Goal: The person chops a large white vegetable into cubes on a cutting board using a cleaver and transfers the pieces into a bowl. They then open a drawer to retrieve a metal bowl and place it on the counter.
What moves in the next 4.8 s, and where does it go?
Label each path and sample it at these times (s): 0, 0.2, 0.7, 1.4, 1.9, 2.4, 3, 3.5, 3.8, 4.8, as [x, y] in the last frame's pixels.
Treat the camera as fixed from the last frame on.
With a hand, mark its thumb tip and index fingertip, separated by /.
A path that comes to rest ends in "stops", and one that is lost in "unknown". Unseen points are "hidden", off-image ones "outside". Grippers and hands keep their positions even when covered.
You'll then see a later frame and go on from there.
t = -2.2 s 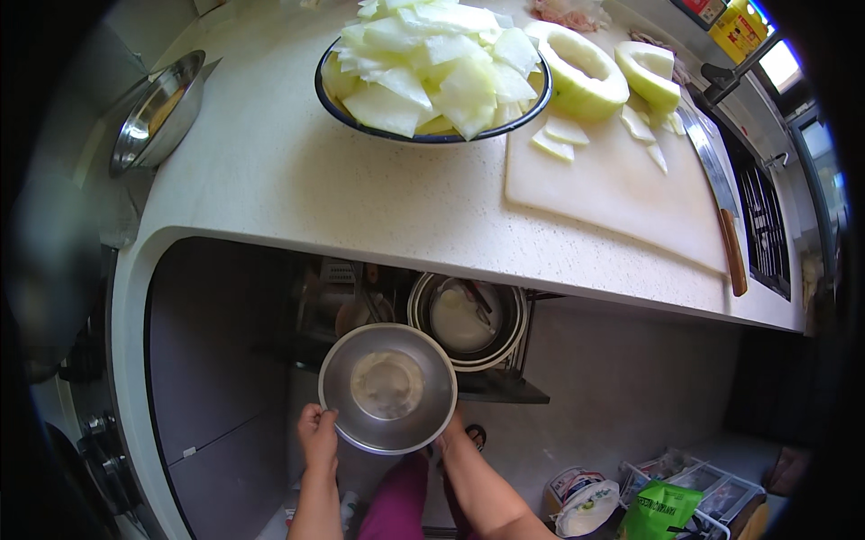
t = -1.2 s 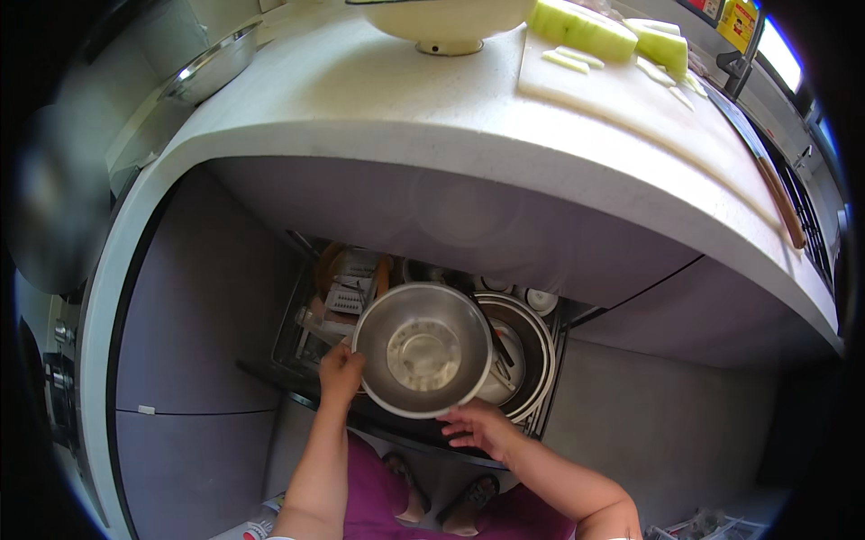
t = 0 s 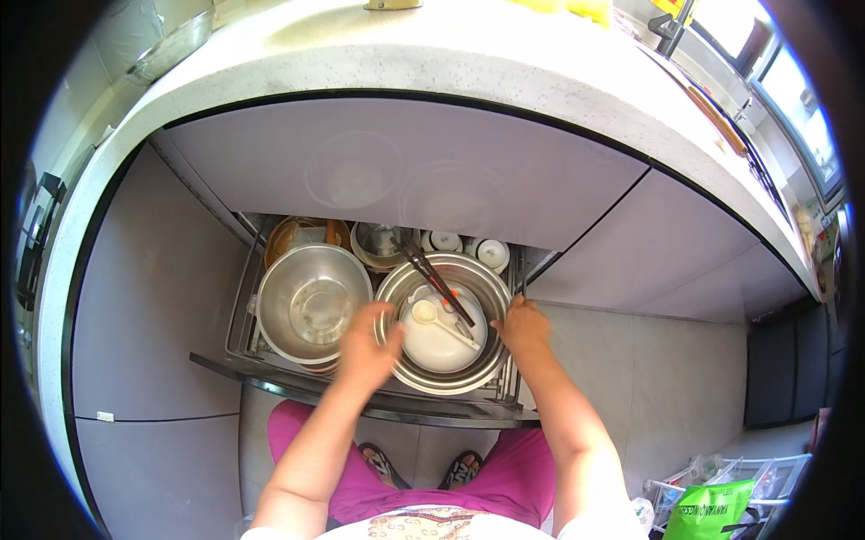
small steel bowl: [314, 304] [314, 304] [314, 304] [314, 304] [314, 304] [314, 304] [314, 304] hidden hidden [461, 329]
large steel mixing bowl: [442, 321] [442, 321] [451, 320] [450, 318] [455, 325] [485, 343] [427, 340] [289, 311] [304, 309] [369, 305]
long dark chopsticks: [437, 281] [437, 281] [437, 281] [442, 291] [440, 295] [389, 295] [316, 315] [210, 368] [223, 374] [291, 353]
white plastic bowl holding a ladle and orange-handled utensil: [442, 328] [442, 328] [442, 328] [447, 331] [454, 332] [476, 350] [416, 347] [289, 323] [304, 321] [372, 315]
left hand: [395, 330]/[381, 308] [436, 327]/[420, 313] [431, 283]/[426, 282] [442, 276]/[440, 275] [451, 278]/[447, 278] [401, 292]/[394, 283] [347, 343]/[347, 335] [223, 358]/[220, 348] [241, 359]/[236, 354] [320, 347]/[317, 346]
right hand: [497, 324]/[520, 310] [495, 324]/[519, 304] [509, 317]/[516, 306] [503, 321]/[504, 318] [515, 325]/[511, 324] [553, 343]/[545, 336] [506, 342]/[495, 336] [368, 308]/[380, 336] [367, 318]/[373, 337] [482, 336]/[502, 358]

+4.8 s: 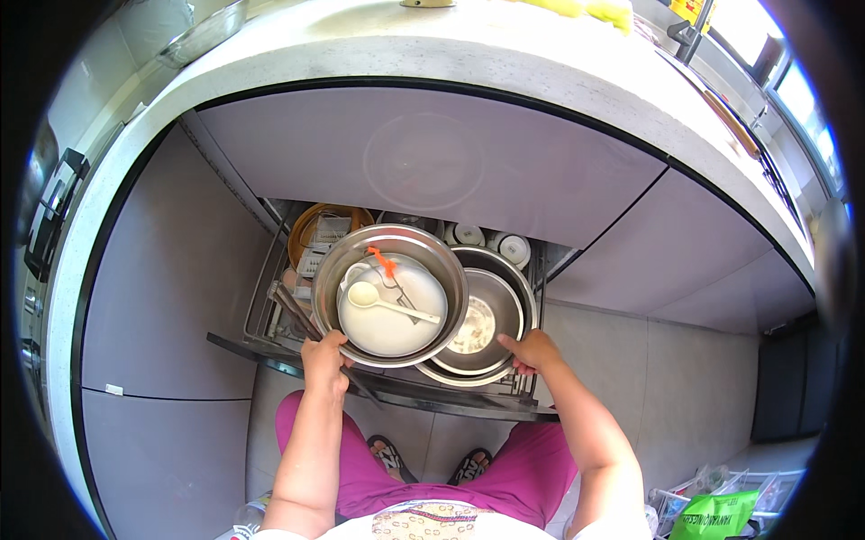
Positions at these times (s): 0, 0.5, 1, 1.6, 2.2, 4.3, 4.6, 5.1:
small steel bowl: [480, 321] [501, 305] stops
large steel mixing bowl: [391, 294] [421, 313] [429, 317] [422, 321] [359, 297] [456, 309] [575, 327] [575, 323]
long dark chopsticks: [314, 332] [342, 322] [352, 311] [342, 317] [279, 310] [359, 302] [463, 288] [484, 298]
white plastic bowl holding a ladle and orange-handled utensil: [392, 305] [422, 322] [427, 330] [425, 328] [480, 296] hidden [477, 322] [477, 322]
left hand: [341, 331]/[338, 331] [367, 329]/[363, 308] [376, 322]/[376, 315] [365, 328]/[365, 312] [302, 320]/[302, 306] [393, 303]/[391, 308] [455, 308]/[447, 298] [473, 319]/[466, 296]
right hand: [500, 330]/[519, 353] [454, 303]/[461, 296] [458, 307]/[465, 306] [455, 311]/[467, 301] [511, 291]/[516, 288] [514, 344]/[509, 336] [604, 377]/[601, 369] [591, 384]/[586, 375]

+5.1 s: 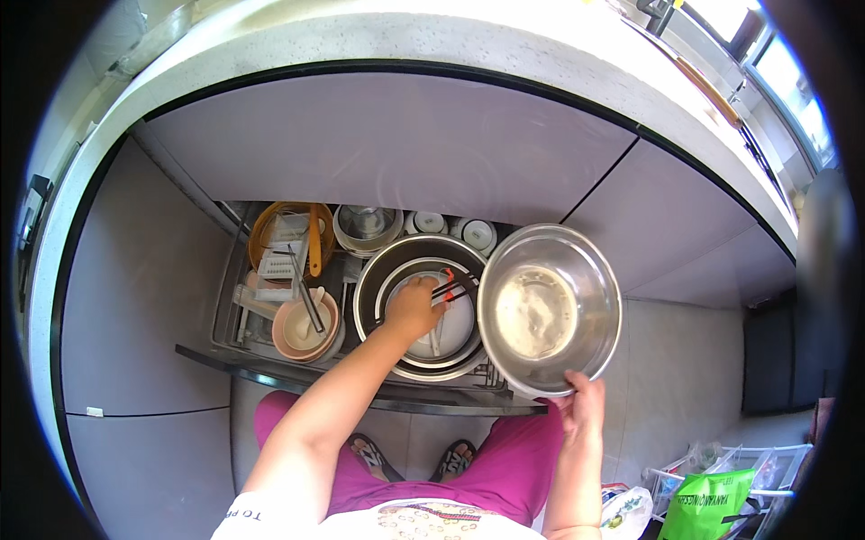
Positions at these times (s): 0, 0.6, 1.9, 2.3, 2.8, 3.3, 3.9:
large steel mixing bowl: [549, 309] [344, 335] [393, 289] [405, 307] [572, 364] [785, 98] [775, 83]
pull-out kitchen drawer: [361, 335] [361, 335] [371, 214] [386, 214] [386, 214] hidden hidden
left hand: [441, 309]/[433, 286] [315, 404]/[318, 379] [325, 276]/[323, 228] [332, 290]/[333, 241] [414, 381]/[430, 359] [723, 9]/[720, 17] [724, 42]/[718, 33]
right hand: [569, 374]/[564, 363] [438, 421]/[419, 417] [426, 240]/[422, 234] [440, 249]/[428, 254] [713, 332]/[639, 343] [831, 187]/[823, 207] unknown

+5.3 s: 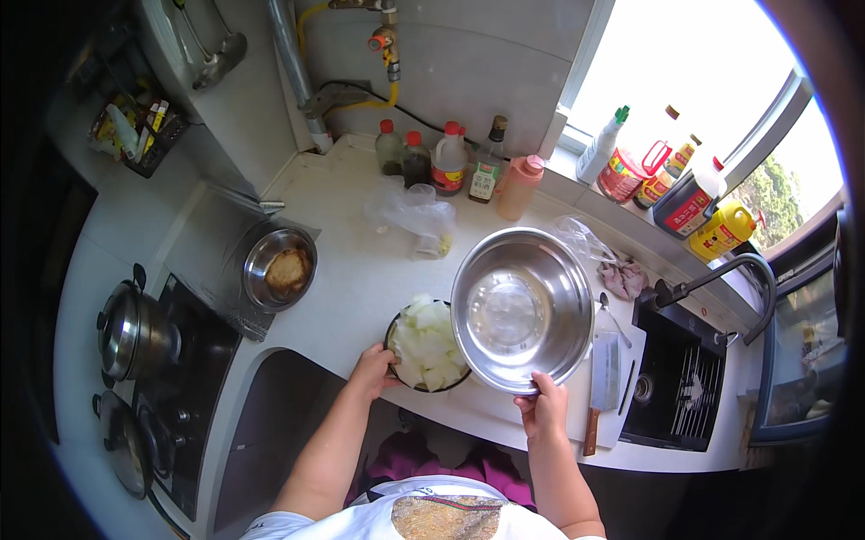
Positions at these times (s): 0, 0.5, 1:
large steel mixing bowl: [522, 310] [447, 289] [433, 307]
enamel bowl of white vegetable slices: [427, 346] [357, 341] [332, 364]
left hand: [396, 357]/[402, 349] [335, 361]/[339, 351] [323, 403]/[317, 377]
right hand: [539, 371]/[531, 374] [463, 344]/[458, 344] [433, 355]/[436, 351]

